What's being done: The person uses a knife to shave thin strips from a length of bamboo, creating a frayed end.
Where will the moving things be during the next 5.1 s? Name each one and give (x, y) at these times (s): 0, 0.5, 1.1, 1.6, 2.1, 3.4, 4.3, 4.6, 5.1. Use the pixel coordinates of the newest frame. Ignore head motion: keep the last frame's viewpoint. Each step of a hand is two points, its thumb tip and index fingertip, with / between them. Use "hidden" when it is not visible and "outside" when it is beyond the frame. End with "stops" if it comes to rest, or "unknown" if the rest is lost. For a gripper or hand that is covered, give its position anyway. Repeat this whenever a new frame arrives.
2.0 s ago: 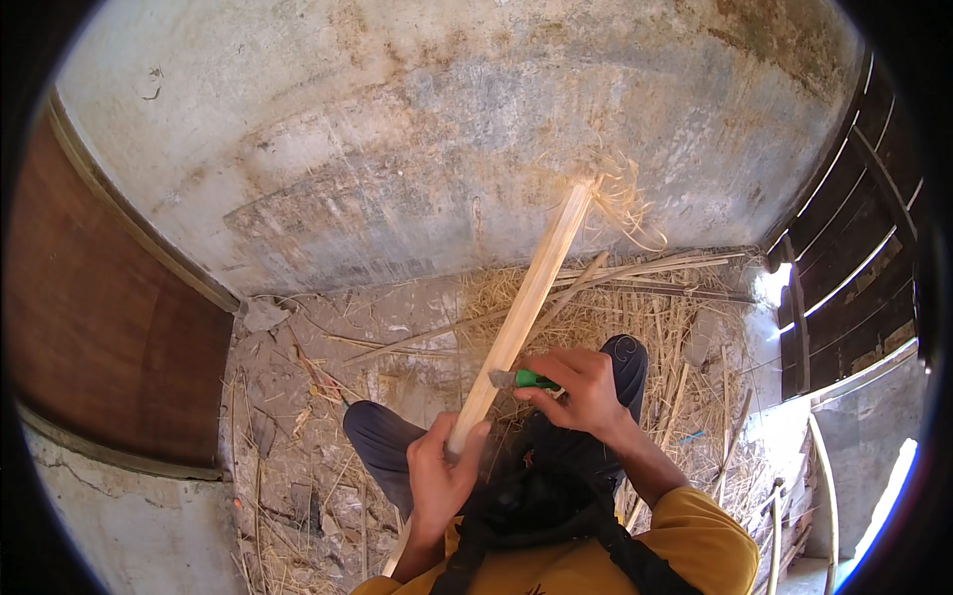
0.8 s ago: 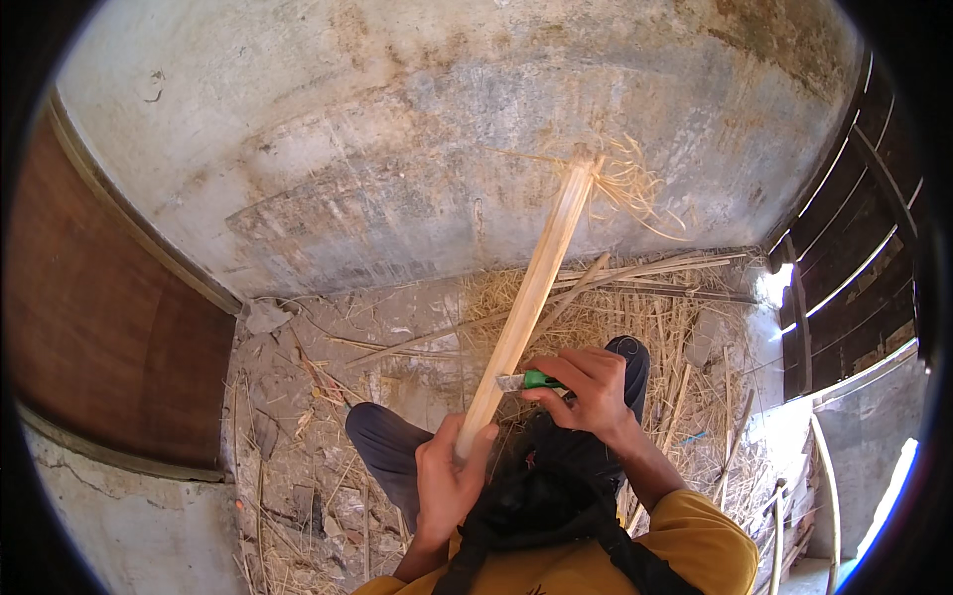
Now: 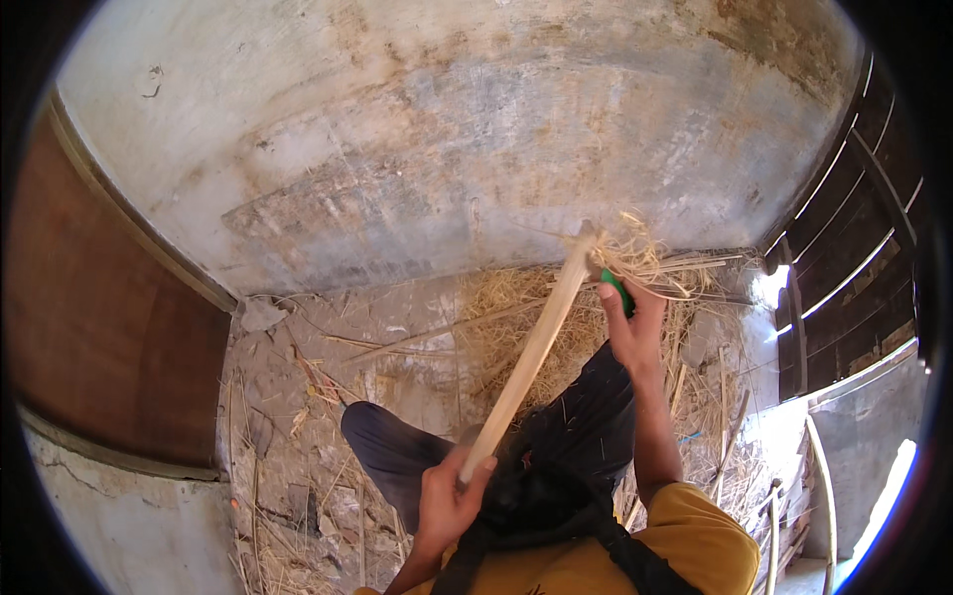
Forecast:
bamboo strip with frayed end: (533, 354) (523, 307) (517, 316) (524, 312) (524, 310) (517, 344) (533, 331) (533, 329) (533, 322)
green utility knife: (614, 284) (523, 392) (530, 381) (532, 383) (533, 379) (567, 298) (579, 323) (581, 324) (568, 335)
left hand: (491, 458)/(486, 450) (482, 430)/(481, 437) (481, 435)/(471, 440) (486, 433)/(474, 436) (486, 437)/(474, 442) (466, 448)/(476, 481) (480, 436)/(492, 455) (481, 435)/(491, 456) (488, 432)/(497, 446)
right hand: (592, 289)/(601, 280) (511, 405)/(520, 381) (519, 393)/(531, 368) (517, 399)/(529, 371) (517, 393)/(532, 365) (566, 298)/(548, 297) (543, 331)/(538, 333) (548, 333)/(540, 328) (530, 348)/(528, 338)

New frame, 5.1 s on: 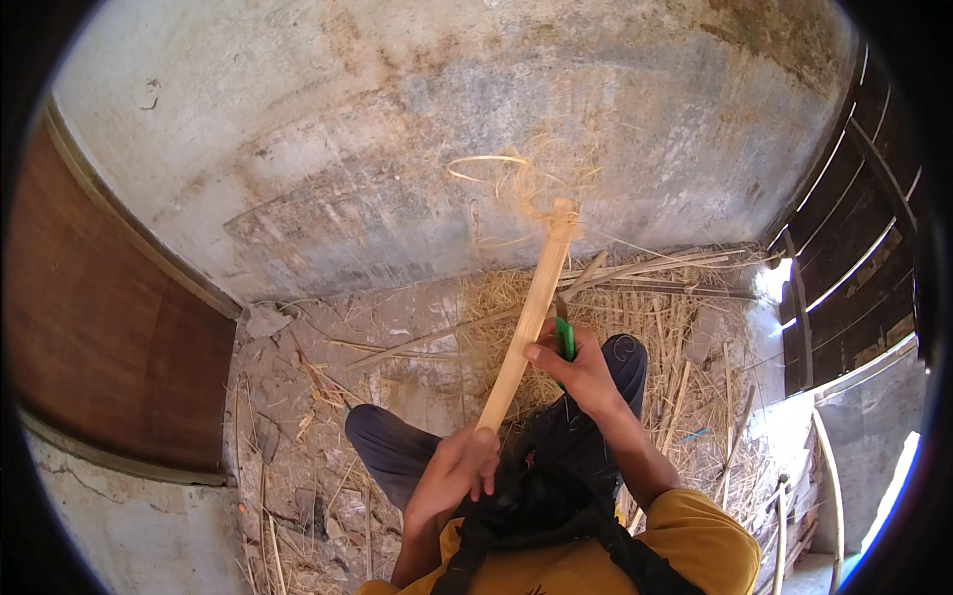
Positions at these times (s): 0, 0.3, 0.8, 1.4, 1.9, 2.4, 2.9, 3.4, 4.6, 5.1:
bamboo strip with frayed end: (530, 323) (548, 318) (559, 331) (515, 254) (514, 246) (507, 246) (508, 269) (532, 297) (514, 264) (514, 270)
green utility knife: (564, 335) (593, 321) (629, 296) (547, 365) (516, 395) (515, 387) (530, 364) (581, 295) (515, 397) (520, 383)
left hand: (487, 432)/(497, 446) (504, 447)/(493, 427) (485, 450)/(484, 444) (480, 420)/(487, 417) (477, 419)/(487, 420) (484, 418)/(479, 405) (490, 431)/(474, 426) (497, 456)/(483, 445) (484, 439)/(490, 418) (478, 444)/(490, 447)
right hand: (527, 348)/(525, 338) (552, 327)/(547, 322) (593, 287)/(589, 274) (532, 380)/(538, 356) (508, 411)/(512, 385) (505, 402)/(514, 375) (517, 377)/(529, 353) (562, 305)/(572, 289) (502, 414)/(512, 385) (507, 396)/(517, 369)

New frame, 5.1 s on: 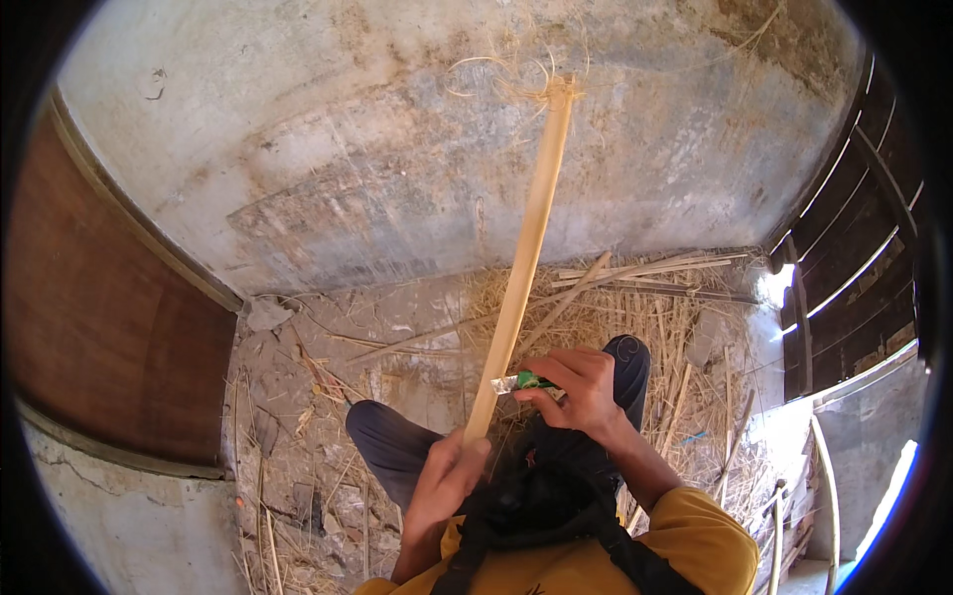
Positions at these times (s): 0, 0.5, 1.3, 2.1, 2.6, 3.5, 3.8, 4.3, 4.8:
bamboo strip with frayed end: (523, 268) (542, 305) (558, 272) (544, 262) (539, 269) (537, 282) (546, 309) (548, 341) (539, 352)
green utility knife: (527, 381) (578, 312) (581, 348) (542, 376) (540, 374) (547, 371) (585, 324) (617, 277) (617, 268)
left hand: (482, 442)/(495, 445) (495, 464)/(495, 467) (512, 419)/(490, 406) (499, 412)/(500, 396) (494, 409)/(499, 407) (495, 424)/(491, 427) (497, 437)/(493, 442) (497, 460)/(490, 474) (489, 453)/(485, 458)
right hand: (513, 394)/(524, 368) (559, 325)/(564, 310) (530, 353)/(530, 350) (524, 395)/(538, 363) (521, 390)/(536, 357) (529, 385)/(544, 355) (565, 337)/(581, 315) (602, 279)/(611, 268) (619, 268)/(598, 266)

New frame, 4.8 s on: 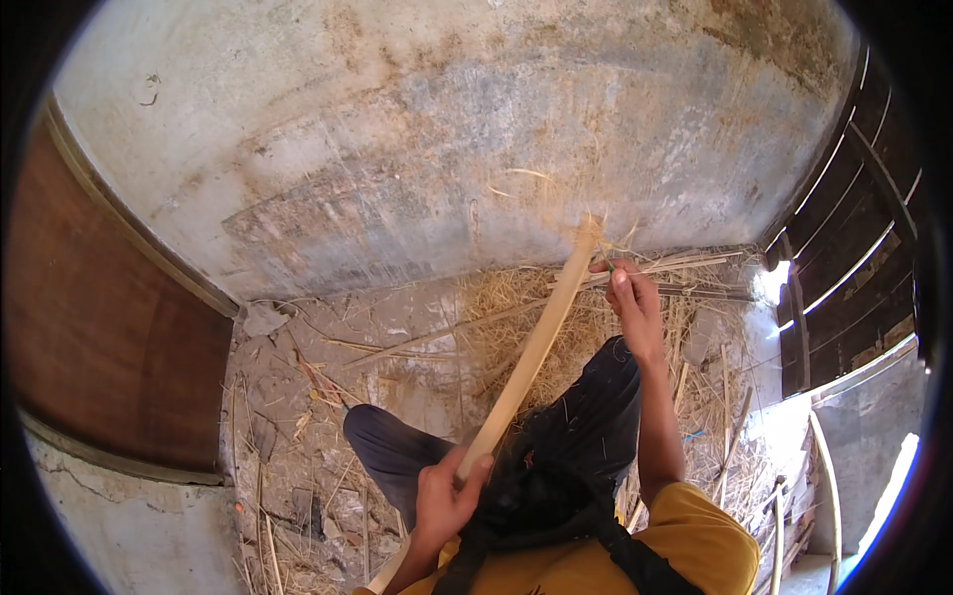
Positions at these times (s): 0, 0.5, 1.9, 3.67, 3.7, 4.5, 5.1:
bamboo strip with frayed end: (535, 354) (528, 316) (531, 319) (545, 302) (543, 302) (540, 273) (539, 291)
green utility knife: (612, 269) (554, 356) (579, 324) (558, 361) (556, 364) (526, 395) (547, 372)
left hand: (487, 456)/(482, 461) (492, 431)/(483, 436) (496, 448)/(487, 447) (486, 445)/(494, 463) (486, 444)/(494, 462) (479, 428)/(492, 460) (484, 445)/(492, 472)
right hand: (613, 269)/(593, 267) (538, 370)/(543, 342) (556, 336)/(568, 312) (538, 379)/(544, 354) (536, 382)/(543, 357) (512, 412)/(520, 381) (526, 387)/(539, 361)

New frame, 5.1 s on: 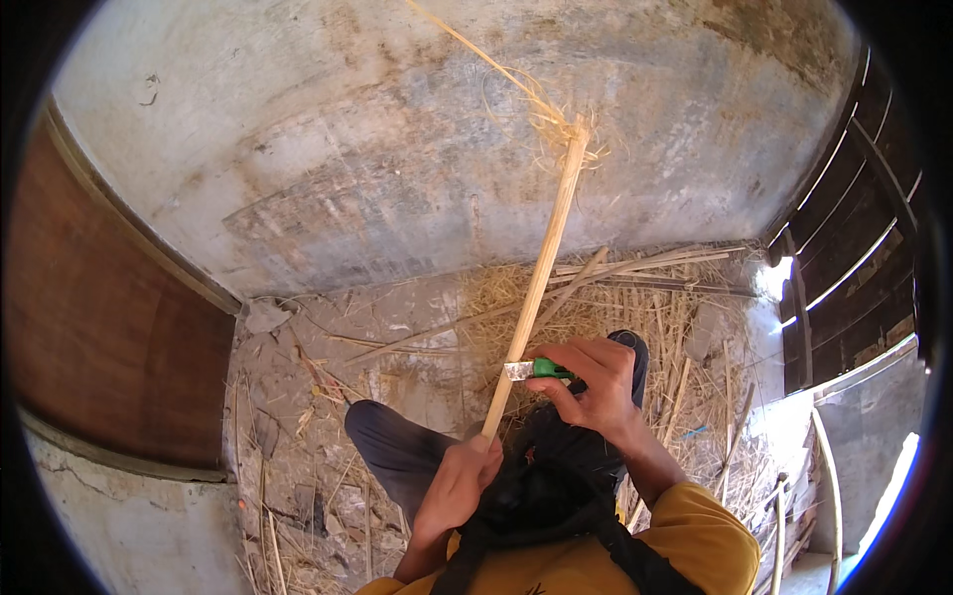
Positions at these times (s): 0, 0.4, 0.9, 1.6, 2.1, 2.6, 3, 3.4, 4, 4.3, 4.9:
bamboo strip with frayed end: (538, 286) (539, 297) (529, 299) (528, 307) (521, 310) (528, 310) (531, 304) (520, 313) (530, 313) stops
green utility knife: (545, 367) (555, 348) (546, 344) (565, 305) (563, 288) (572, 285) (579, 285) (617, 256) (574, 293) stops
left hand: (483, 441)/(491, 467) (484, 447)/(490, 470) (476, 445)/(481, 468) (467, 445)/(469, 477) (463, 446)/(468, 479) (466, 443)/(465, 477) (467, 445)/(468, 470) (460, 450)/(455, 477) (461, 449)/(460, 485) (463, 453)/(464, 488) (461, 450)/(466, 480)
right hand: (525, 382)/(537, 356) (531, 366)/(544, 340) (527, 357)/(541, 335) (544, 315)/(557, 294) (551, 294)/(557, 274) (552, 289)/(563, 269) (556, 289)/(570, 273) (599, 265)/(602, 254) (549, 304)/(564, 281) (549, 300)/(564, 278) (550, 294)/(567, 272)

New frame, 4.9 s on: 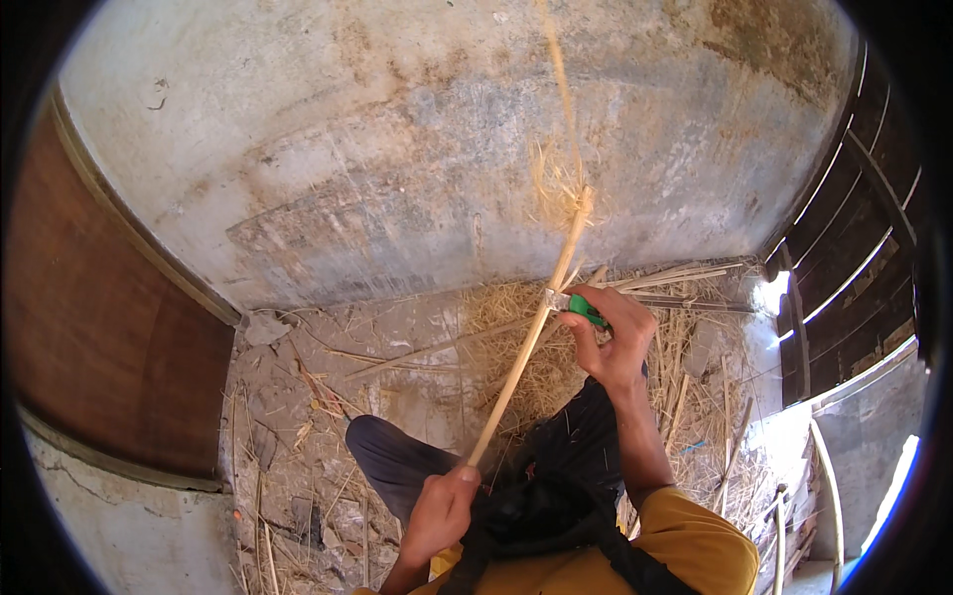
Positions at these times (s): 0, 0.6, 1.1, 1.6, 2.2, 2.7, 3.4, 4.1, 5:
bamboo strip with frayed end: (535, 330) (532, 342) (553, 389) (486, 338) (530, 356) (523, 337) (511, 328) (511, 328) (538, 333)
green utility knife: (581, 306) (588, 301) (667, 229) (578, 300) (575, 315) (580, 330) (557, 333) (578, 329) (581, 338)
left hand: (466, 464)/(470, 493) (464, 470)/(469, 504) (468, 494)/(466, 506) (439, 452)/(448, 484) (488, 442)/(478, 452) (494, 431)/(482, 435) (488, 425)/(473, 432) (486, 425)/(474, 431) (510, 435)/(488, 401)
right hand: (556, 312)/(573, 291) (563, 304)/(580, 285) (660, 228)/(652, 234) (567, 313)/(583, 289) (557, 328)/(571, 301) (556, 339)/(547, 327) (550, 345)/(555, 318) (551, 341)/(553, 318) (535, 355)/(546, 331)

